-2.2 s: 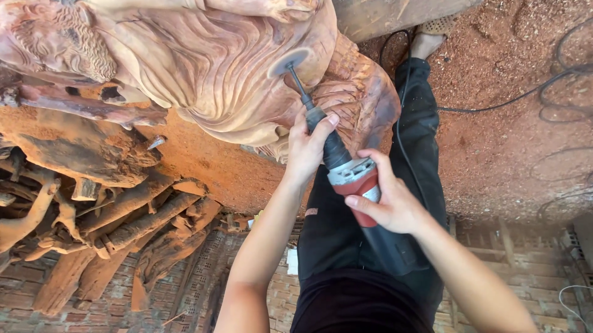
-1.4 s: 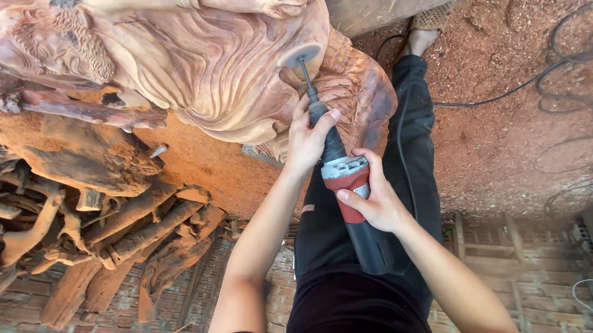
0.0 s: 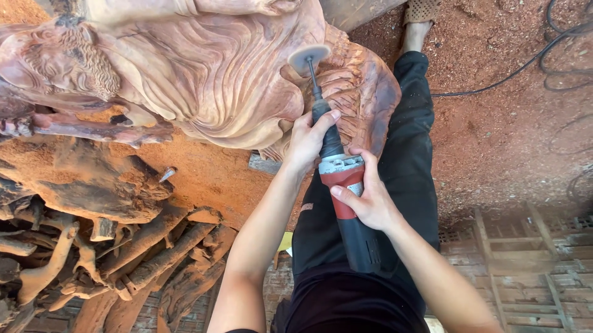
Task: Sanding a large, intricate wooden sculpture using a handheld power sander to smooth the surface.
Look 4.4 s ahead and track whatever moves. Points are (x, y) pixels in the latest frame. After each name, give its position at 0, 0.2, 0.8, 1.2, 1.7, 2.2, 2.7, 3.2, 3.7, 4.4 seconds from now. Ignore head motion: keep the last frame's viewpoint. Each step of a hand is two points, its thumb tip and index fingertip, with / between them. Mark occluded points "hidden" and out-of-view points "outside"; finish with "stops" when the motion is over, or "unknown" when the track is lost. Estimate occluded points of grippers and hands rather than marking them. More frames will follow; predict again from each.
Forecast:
red and black power sander with disc: (340, 166) (340, 161) (343, 156) (348, 148) (357, 140) (362, 137) (361, 135) (369, 128) (368, 128) (370, 121)
left hand: (339, 110)/(337, 120) (335, 105)/(332, 114) (329, 103)/(328, 109) (325, 97)/(325, 98) (328, 96)/(326, 93) (330, 97)/(330, 103) (325, 93)/(322, 90) (340, 82)/(335, 89) (336, 81)/(331, 89) (345, 76)/(343, 81)
right hand: (330, 187)/(351, 148) (330, 183)/(351, 142) (335, 181)/(353, 136) (346, 177)/(357, 130) (358, 169)/(362, 121) (364, 165)/(367, 116) (367, 166)/(365, 116) (369, 154)/(374, 104) (370, 157)/(373, 110) (370, 145)/(377, 98)

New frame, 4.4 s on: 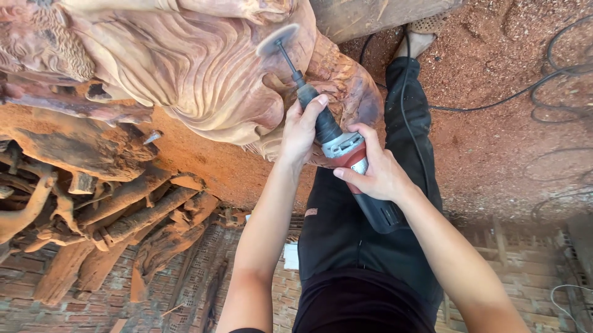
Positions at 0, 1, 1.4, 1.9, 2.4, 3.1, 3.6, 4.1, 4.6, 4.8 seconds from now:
red and black power sander with disc: (341, 146) (357, 137) (354, 141) (357, 147) (368, 141) (365, 155) (365, 154) (340, 157) (313, 171) (301, 178)
left hand: (325, 97)/(324, 100) (341, 87)/(337, 95) (333, 97)/(328, 87) (342, 100)/(335, 89) (353, 92)/(346, 97) (348, 112)/(341, 99) (345, 113)/(339, 99) (323, 108)/(315, 97) (292, 122)/(287, 114) (276, 128)/(276, 123)
right hand: (335, 171)/(350, 126) (354, 162)/(366, 116) (353, 171)/(361, 124) (354, 173)/(366, 128) (364, 171)/(378, 125) (362, 183)/(373, 140) (362, 185)/(371, 142) (335, 186)/(350, 139) (307, 202)/(325, 152) (297, 207)/(314, 156)

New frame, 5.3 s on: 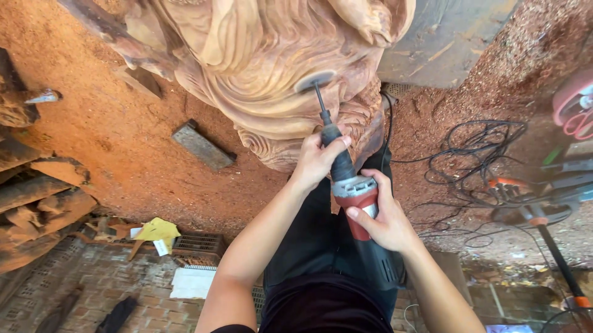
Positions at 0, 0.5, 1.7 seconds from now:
red and black power sander with disc: (353, 187) (339, 199) (289, 144)
left hand: (353, 140)/(350, 135) (339, 148)/(332, 154) (235, 122)/(251, 112)
right hand: (349, 208)/(364, 169) (332, 221)/(352, 181) (306, 173)/(290, 122)

